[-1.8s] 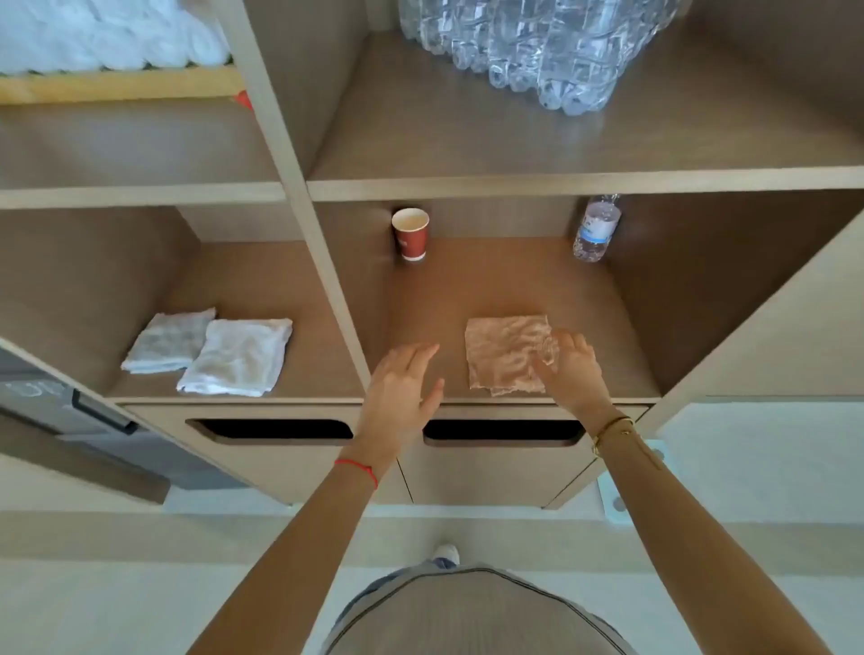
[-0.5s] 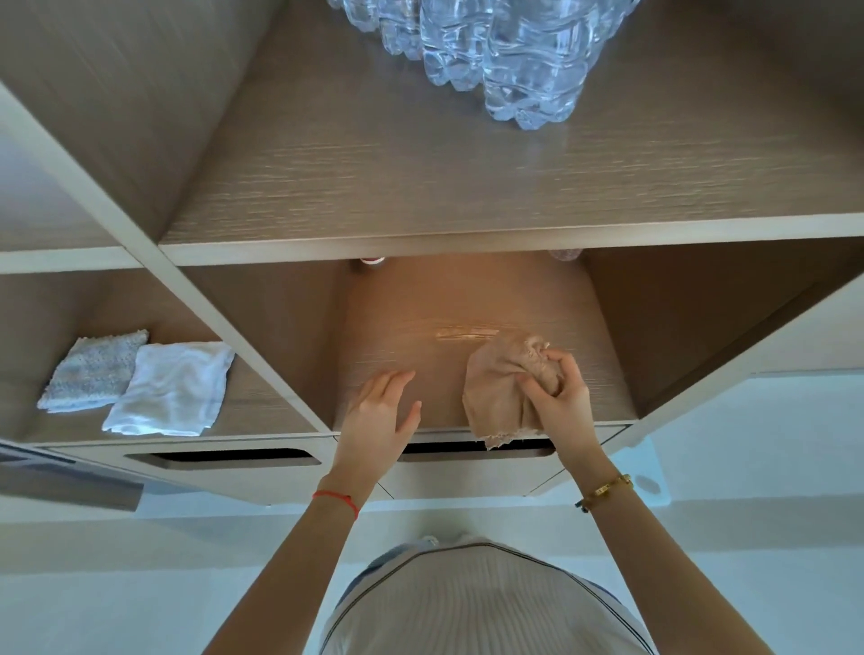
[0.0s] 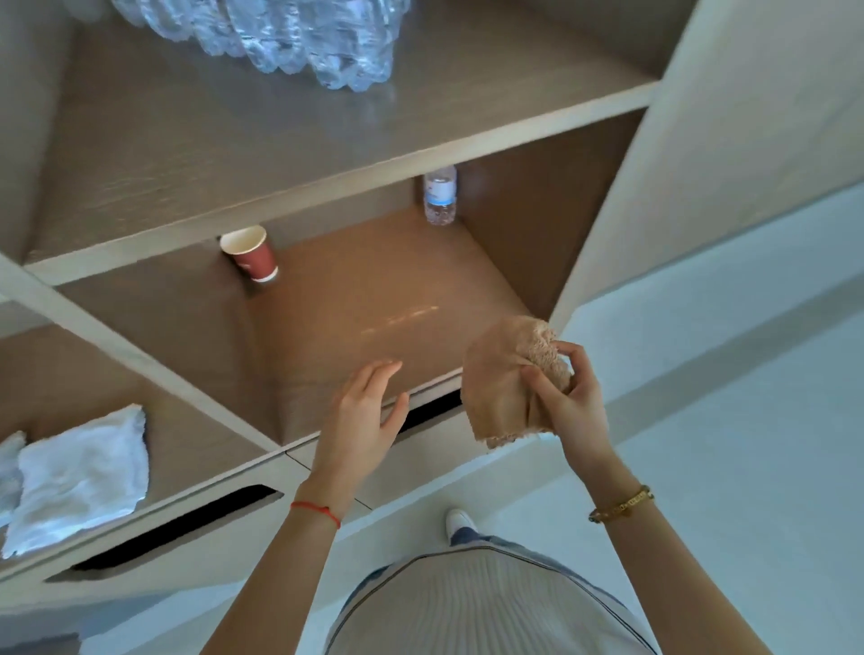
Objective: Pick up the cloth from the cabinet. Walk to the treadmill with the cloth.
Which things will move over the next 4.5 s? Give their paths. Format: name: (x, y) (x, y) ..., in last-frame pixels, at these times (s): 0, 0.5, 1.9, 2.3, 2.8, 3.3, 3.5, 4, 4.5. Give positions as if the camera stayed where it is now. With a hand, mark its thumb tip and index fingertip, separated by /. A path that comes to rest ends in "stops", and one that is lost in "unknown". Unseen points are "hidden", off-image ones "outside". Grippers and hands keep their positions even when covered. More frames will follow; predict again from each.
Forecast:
tan cloth: (512, 380) (669, 629) hidden hidden hidden hidden hidden hidden hidden
left hand: (401, 393)/(398, 364) (538, 513)/(551, 478) unknown
right hand: (525, 366)/(542, 350) (695, 630)/(729, 620) unknown

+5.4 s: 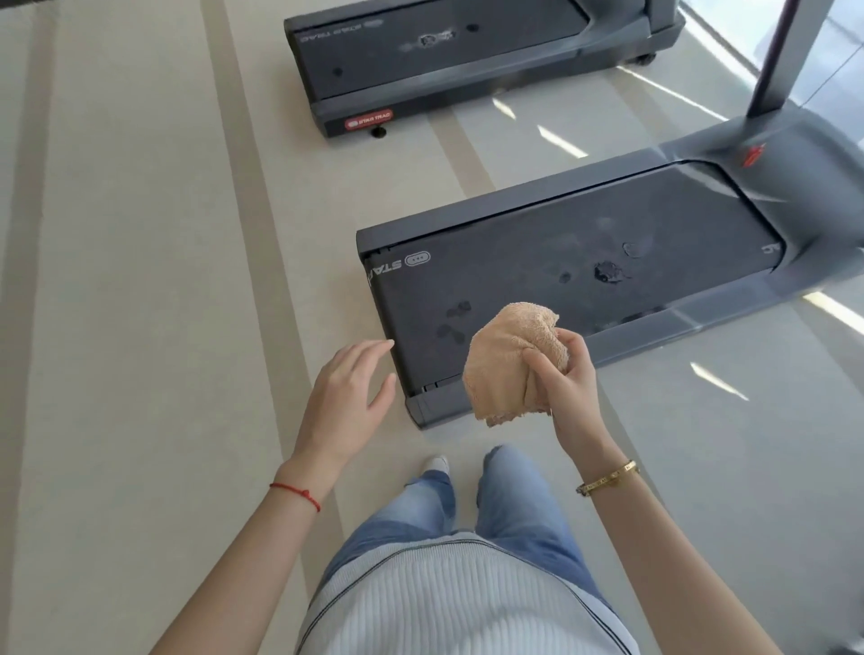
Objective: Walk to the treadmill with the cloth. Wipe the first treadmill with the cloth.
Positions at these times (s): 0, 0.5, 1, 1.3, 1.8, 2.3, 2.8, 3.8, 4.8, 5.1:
tan cloth: (512, 362) (548, 260) (468, 279) (452, 304) (466, 308) (464, 319) (451, 317) (410, 262) (449, 314) (448, 327)
left hand: (385, 376)/(386, 345) (448, 275)/(441, 258) (427, 311)/(421, 300) (422, 329)/(416, 317) (420, 333)/(413, 319) (418, 335)/(411, 322) (415, 332)/(409, 322) (408, 321)/(401, 309) (406, 324)/(401, 311) (412, 337)/(408, 323)
right hand: (527, 351)/(539, 337) (556, 248)/(561, 240) (471, 270)/(476, 262) (455, 300)/(459, 286) (453, 321)/(447, 305) (457, 331)/(448, 317) (444, 325)/(434, 314) (397, 268)/(392, 258) (443, 323)/(433, 310) (441, 338)/(431, 327)

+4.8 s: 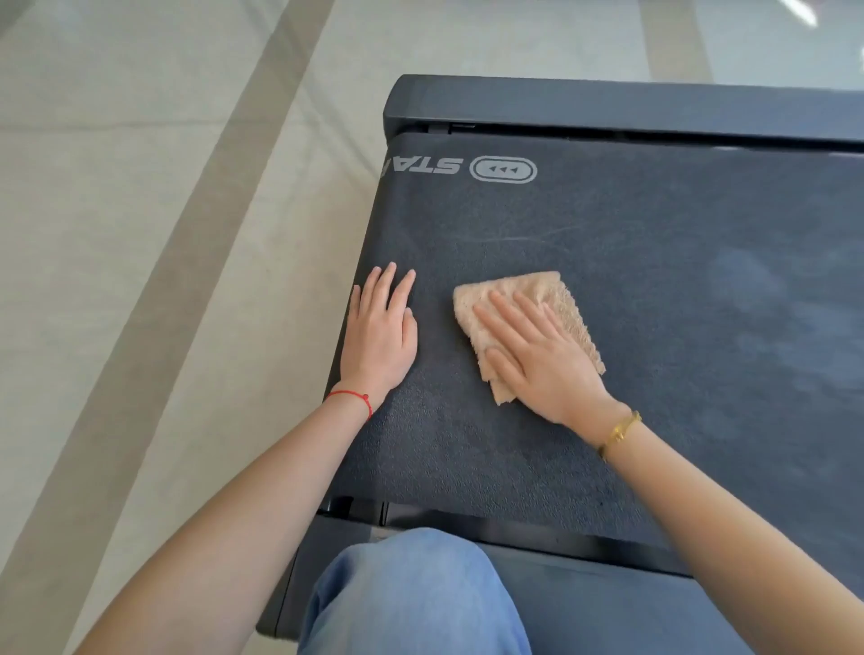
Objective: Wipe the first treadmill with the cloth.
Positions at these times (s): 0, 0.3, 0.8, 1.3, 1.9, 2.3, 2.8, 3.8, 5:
tan cloth: (524, 332) (503, 367) (540, 360) (619, 388) (612, 270) (512, 203) (566, 214) (609, 435) (676, 438)
left hand: (402, 309)/(406, 272) (399, 349)/(406, 308) (394, 353)/(402, 315) (414, 347)/(406, 312) (459, 312)/(454, 272) (458, 312)/(454, 272) (458, 312)/(453, 274) (462, 364)/(458, 320) (504, 357)/(493, 312)
right hand: (496, 347)/(486, 304) (470, 389)/(458, 345) (502, 373)/(500, 328) (576, 390)/(581, 345) (576, 269)/(579, 234) (481, 211)/(473, 184) (531, 216)/(530, 188) (578, 452)/(567, 401) (639, 444)/(630, 393)

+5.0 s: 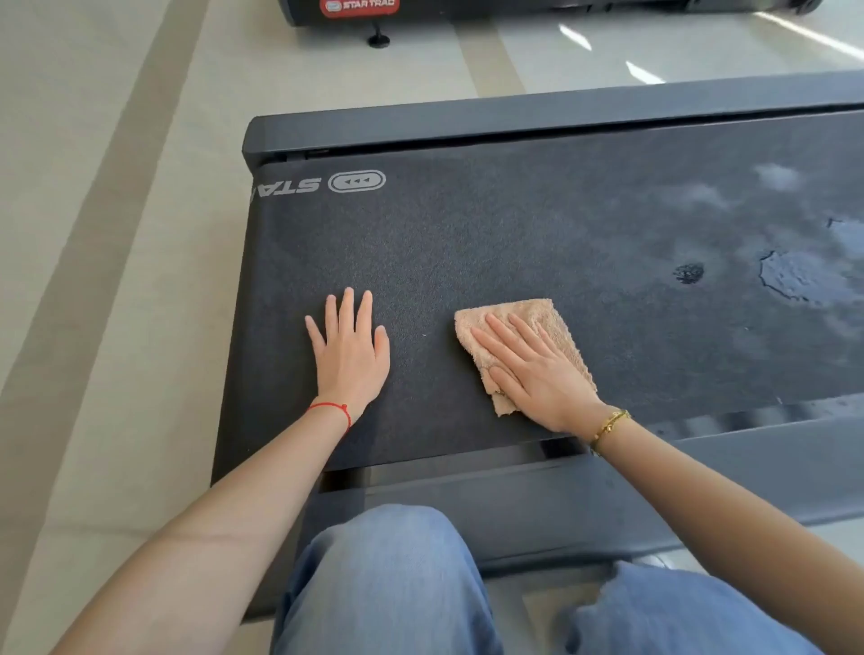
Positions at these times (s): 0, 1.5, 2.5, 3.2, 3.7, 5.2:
tan cloth: (521, 352) (467, 178) (554, 257) (586, 300) (581, 361) (666, 273)
left hand: (379, 326)/(363, 292) (438, 278)/(423, 247) (438, 279)/(424, 250) (437, 280)/(424, 251) (438, 282)/(425, 252) (542, 275)/(531, 243)
right hand: (496, 366)/(482, 328) (442, 180)/(433, 163) (534, 272)/(519, 242) (565, 316)/(549, 282) (560, 389)/(535, 352) (638, 281)/(628, 249)

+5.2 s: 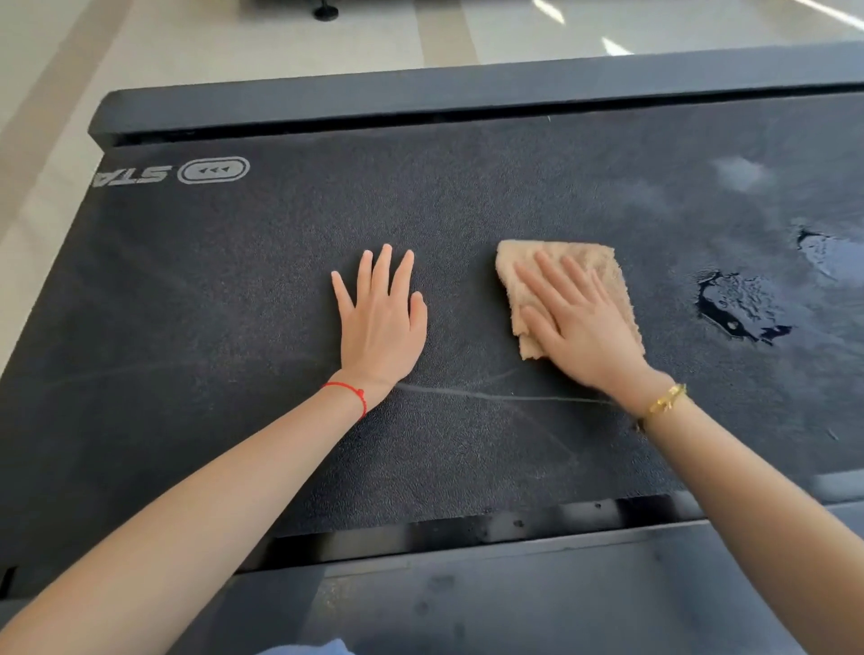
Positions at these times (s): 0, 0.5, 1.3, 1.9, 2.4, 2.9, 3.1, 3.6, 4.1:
tan cloth: (567, 297) (474, 180) (506, 395) (569, 412) (732, 339) (698, 334) (715, 252) (685, 333) (656, 352)
left hand: (414, 294)/(404, 252) (413, 293)/(404, 249) (414, 293)/(407, 253) (432, 303)/(432, 264) (540, 284)/(535, 242) (537, 283)/(530, 242) (537, 283)/(531, 241) (536, 283)/(530, 244) (518, 251)/(512, 215)
right hand: (530, 306)/(524, 264) (439, 181)/(436, 156) (470, 419)/(452, 367) (527, 429)/(515, 373) (693, 345)/(685, 298) (672, 355)/(641, 311) (679, 260)/(664, 224) (661, 357)/(629, 316) (632, 382)/(600, 338)

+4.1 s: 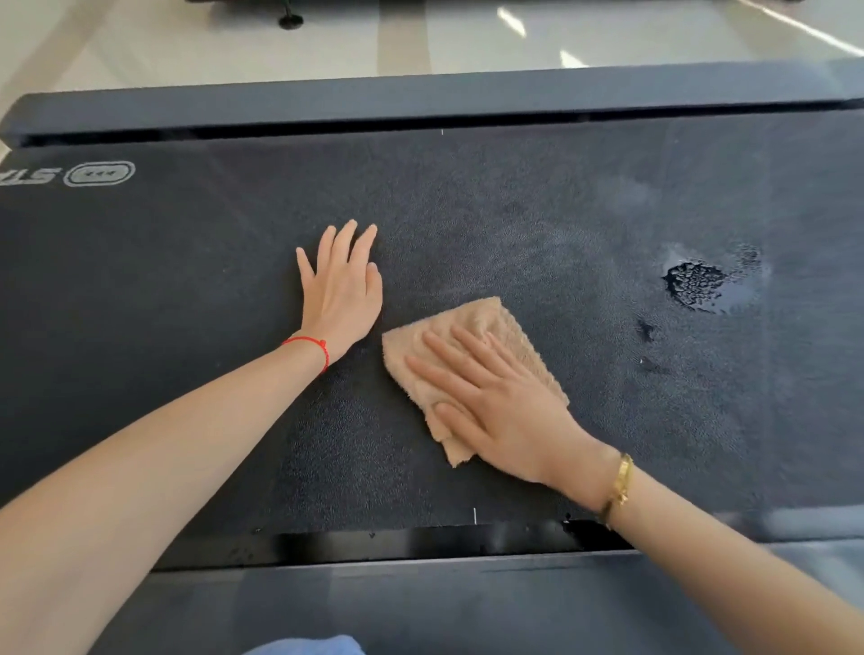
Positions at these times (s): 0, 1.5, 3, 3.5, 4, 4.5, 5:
tan cloth: (470, 374) (520, 173) (646, 322) (704, 364) (642, 299) (688, 250) (687, 316)
left hand: (367, 263)/(368, 226) (370, 264)/(369, 227) (425, 310)/(424, 266) (532, 295)/(529, 249) stops
right hand: (439, 405)/(416, 357) (486, 176)/(485, 149) (599, 313)/(607, 274) (661, 364)/(659, 317) (604, 307)/(591, 267) (643, 252)/(637, 220) (657, 327)/(633, 286)

